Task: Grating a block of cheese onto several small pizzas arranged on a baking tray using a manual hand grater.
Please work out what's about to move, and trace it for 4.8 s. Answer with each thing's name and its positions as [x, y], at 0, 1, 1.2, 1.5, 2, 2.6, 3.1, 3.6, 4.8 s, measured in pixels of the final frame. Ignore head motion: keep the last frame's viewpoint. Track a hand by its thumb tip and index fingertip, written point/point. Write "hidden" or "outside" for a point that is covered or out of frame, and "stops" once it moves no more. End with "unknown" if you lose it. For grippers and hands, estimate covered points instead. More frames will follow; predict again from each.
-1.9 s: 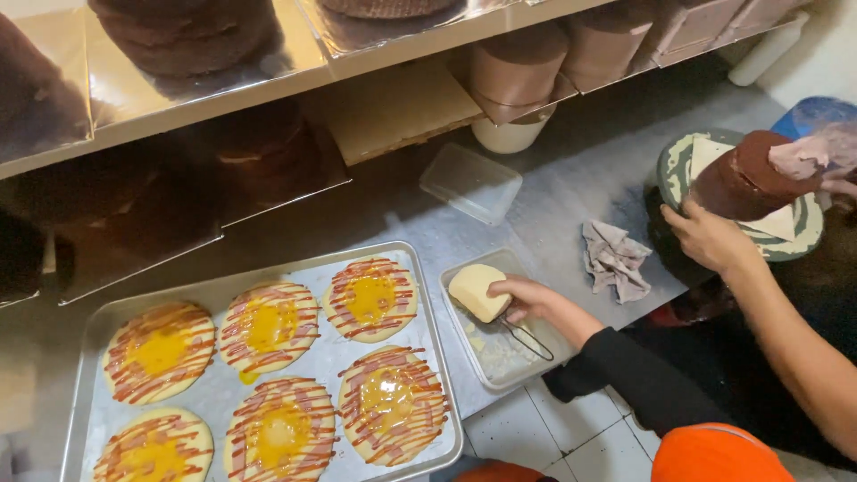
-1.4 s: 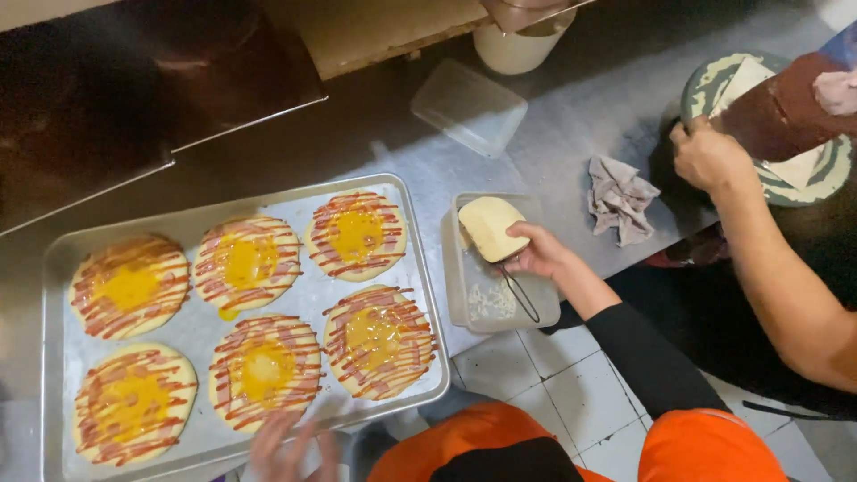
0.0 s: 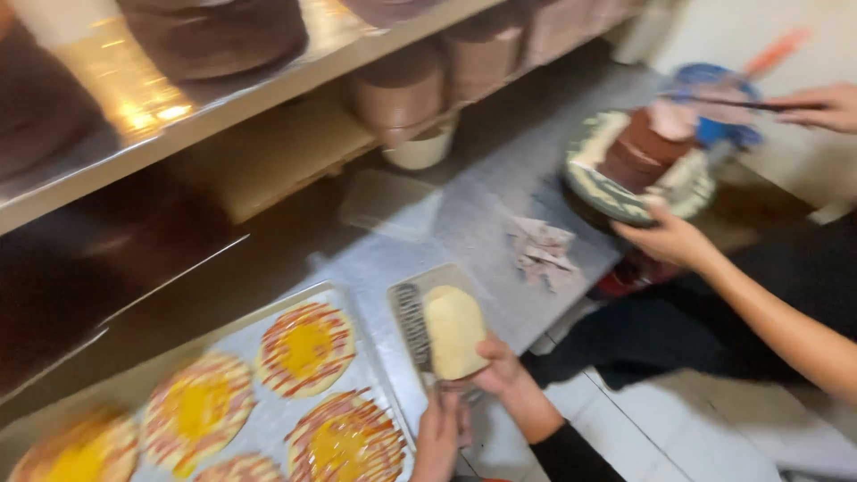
block of pale yellow cheese: [455, 331] [455, 342] [424, 398] [436, 419] outside [425, 479] [425, 406] [469, 440] outside
flat metal hand grater: [414, 329] [371, 376] [361, 390] [355, 406] [373, 475] [402, 433] [414, 442] [422, 445] [383, 443]
left hand: [452, 394]/[459, 400] [401, 446]/[411, 434] [393, 464]/[400, 452] outside outside outside outside outside outside
right hand: [478, 348]/[448, 321] [470, 347]/[462, 305] [436, 412]/[427, 351] [440, 435]/[445, 372] outside/[477, 447] outside/[446, 442] [419, 415]/[443, 374] [466, 456]/[501, 404] outside/[435, 448]

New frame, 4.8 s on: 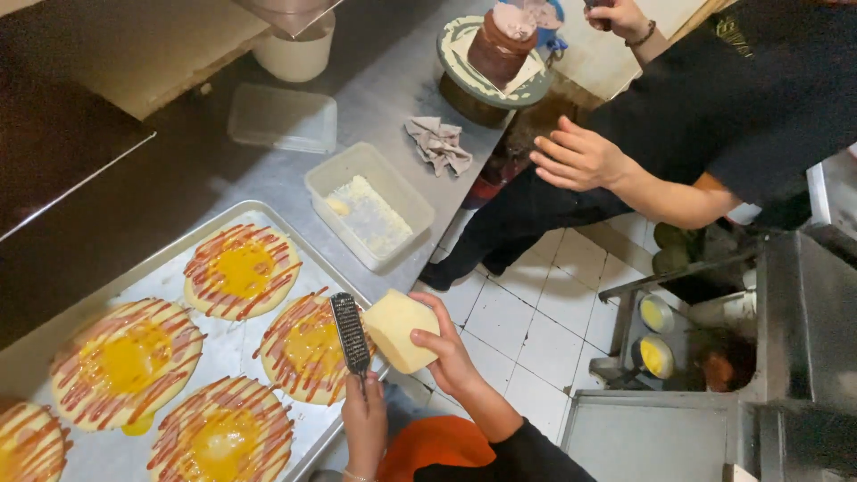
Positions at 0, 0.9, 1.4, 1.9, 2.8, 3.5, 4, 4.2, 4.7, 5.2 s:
block of pale yellow cheese: [402, 331] [417, 313] [428, 301] [404, 338] [417, 320] [396, 310] [402, 342] [393, 345] [362, 344] [334, 325]
flat metal hand grater: [351, 333] [364, 314] [360, 312] [368, 318] [399, 313] [386, 322] [386, 345] [375, 350] [355, 346] [329, 334]
left hand: [370, 379]/[375, 381] [386, 362]/[378, 364] [385, 359]/[374, 362] [407, 361]/[413, 365] [430, 362]/[430, 357] [420, 375]/[424, 372] [424, 398]/[428, 392] [416, 401]/[420, 396] [399, 393]/[406, 389] [372, 371]/[381, 370]
right hand: [412, 333]/[412, 298] [419, 319]/[426, 279] [431, 305]/[440, 268] [403, 356]/[407, 309] [415, 328]/[425, 294] [396, 314]/[409, 283] [403, 351]/[417, 312] [394, 354]/[404, 316] [362, 356]/[371, 315] [335, 331]/[338, 295]

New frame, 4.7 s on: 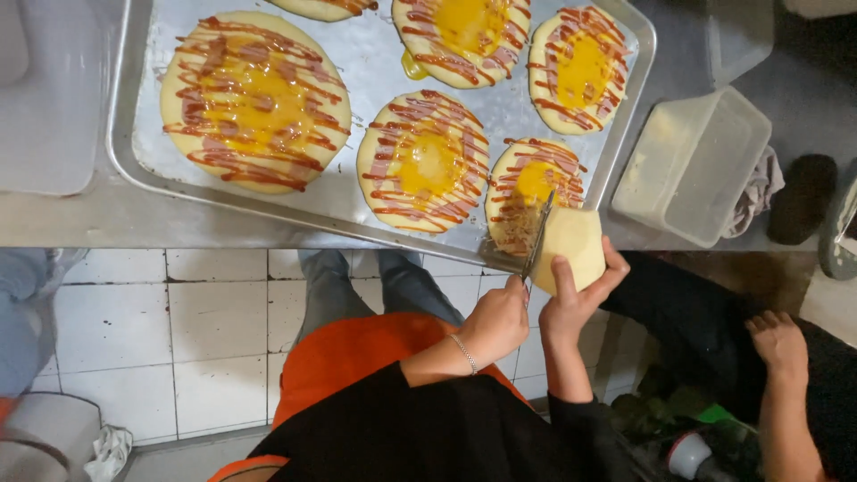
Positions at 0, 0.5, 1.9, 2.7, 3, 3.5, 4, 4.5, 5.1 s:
block of pale yellow cheese: [569, 249] [571, 211] [610, 233] [622, 218] [614, 260] [589, 282] [574, 296] [574, 259] [587, 225]
flat metal hand grater: [538, 233] [539, 202] [589, 198] [593, 209] [587, 245] [567, 255] [551, 259] [544, 248] [559, 209]
left hand: [520, 299]/[521, 301] [526, 263]/[527, 269] [574, 260]/[569, 261] [571, 261]/[566, 264] [568, 294]/[563, 295] [545, 314]/[539, 311] [538, 324]/[532, 320] [528, 310]/[525, 308] [546, 271]/[542, 271]
right hand: [560, 255]/[606, 246] [567, 215]/[609, 201] [615, 230]/[645, 224] [628, 214]/[657, 209] [620, 260]/[646, 260] [599, 281]/[623, 275] [578, 297]/[606, 286] [580, 264]/[610, 255] [596, 225]/[623, 214]

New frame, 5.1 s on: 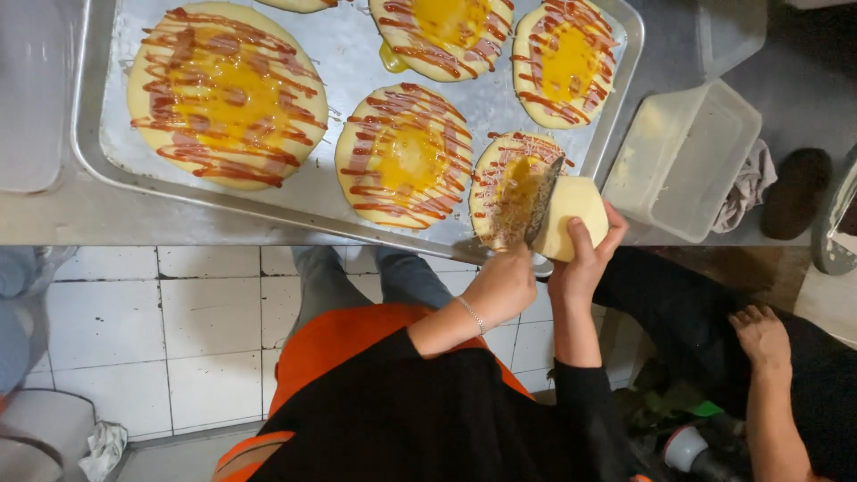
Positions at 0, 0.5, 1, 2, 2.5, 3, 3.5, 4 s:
block of pale yellow cheese: [572, 218] [577, 239] [727, 272] [604, 252] [501, 227] [516, 166] [535, 171] [509, 218]
flat metal hand grater: [544, 202] [553, 202] [577, 227] [501, 198] [482, 163] [486, 160] [499, 176] [487, 199]
left hand: [530, 265]/[527, 265] [540, 267]/[537, 269] [537, 276]/[523, 261] [470, 261]/[473, 264] [457, 233]/[460, 227] [467, 239]/[464, 236] [479, 246]/[477, 241] [464, 270]/[463, 260]
right hand: [581, 218]/[608, 206] [580, 241]/[610, 225] [766, 306]/[710, 250] [646, 305]/[589, 220] [507, 239]/[541, 212] [523, 172]/[557, 145] [546, 176]/[577, 163] [525, 219]/[550, 206]

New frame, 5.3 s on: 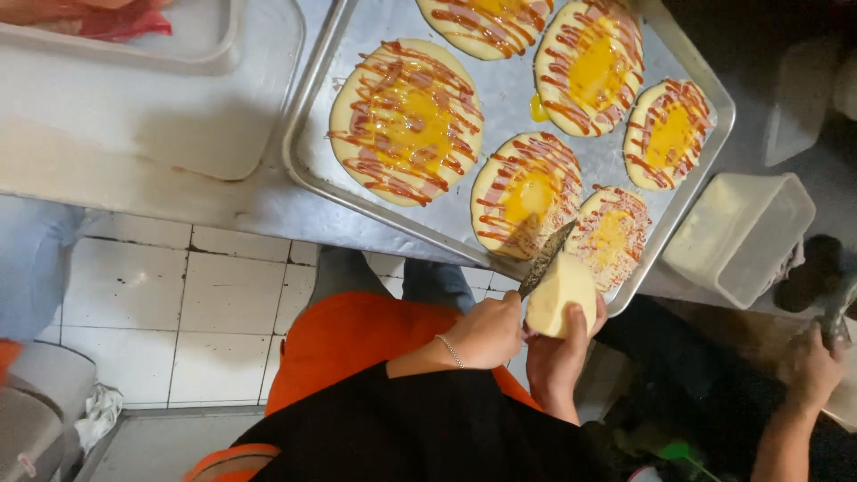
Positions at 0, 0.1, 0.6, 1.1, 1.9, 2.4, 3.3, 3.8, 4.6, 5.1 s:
block of pale yellow cheese: [561, 296] [557, 292] [558, 273] [557, 246] [577, 195] [580, 215] [610, 230] [602, 225] [685, 239] [628, 230]
flat metal hand grater: [548, 258] [540, 253] [536, 244] [528, 222] [546, 181] [564, 168] [593, 190] [566, 213] [548, 224] [589, 208]
left hand: [518, 324]/[513, 310] [515, 320]/[508, 307] [507, 312]/[506, 304] [508, 293]/[506, 283] [523, 253]/[522, 251] [540, 241]/[539, 244] [567, 257]/[562, 256] [539, 285]/[535, 285] [516, 282]/[511, 291] [563, 254]/[543, 265]
right hand: [582, 304]/[596, 293] [576, 299]/[592, 286] [568, 282]/[599, 266] [562, 252]/[599, 235] [591, 198]/[622, 183] [584, 218]/[622, 201] [614, 232]/[651, 219] [601, 234]/[639, 222] [692, 256]/[725, 242] [579, 255]/[626, 247]

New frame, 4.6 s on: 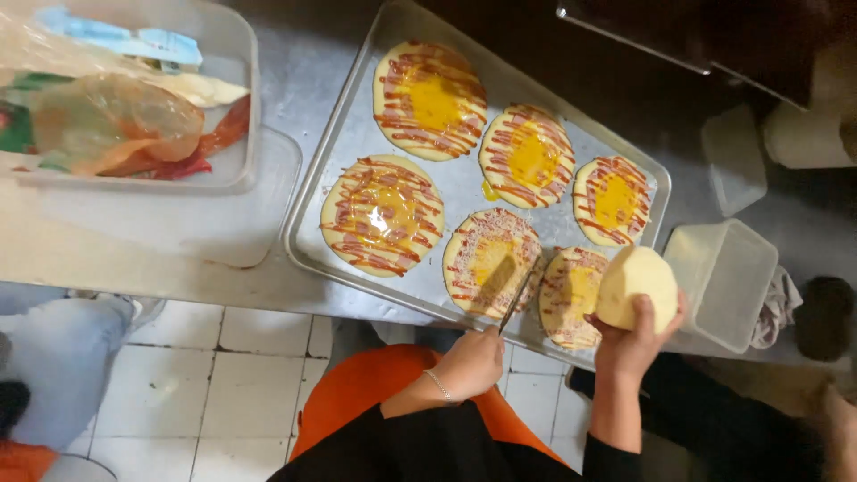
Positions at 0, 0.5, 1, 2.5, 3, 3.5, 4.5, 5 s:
block of pale yellow cheese: [636, 288] [601, 290] [628, 268] [663, 358] [647, 356] [700, 391] [493, 270] [478, 267]
flat metal hand grater: [521, 289] [551, 271] [470, 266] [310, 269] [309, 286] [265, 266] [403, 210] [394, 206]
left hand: [500, 345]/[497, 355] [536, 314]/[522, 327] [479, 316]/[474, 331] [382, 279]/[367, 303] [370, 308]/[359, 332] [334, 288]/[322, 313] [416, 285]/[384, 291] [405, 280]/[373, 290]
right hand: [641, 301]/[674, 288] [564, 318]/[600, 305] [634, 278]/[660, 254] [670, 369]/[689, 356] [652, 368]/[674, 353] [749, 433]/[695, 346] [535, 294]/[484, 243] [510, 284]/[474, 239]

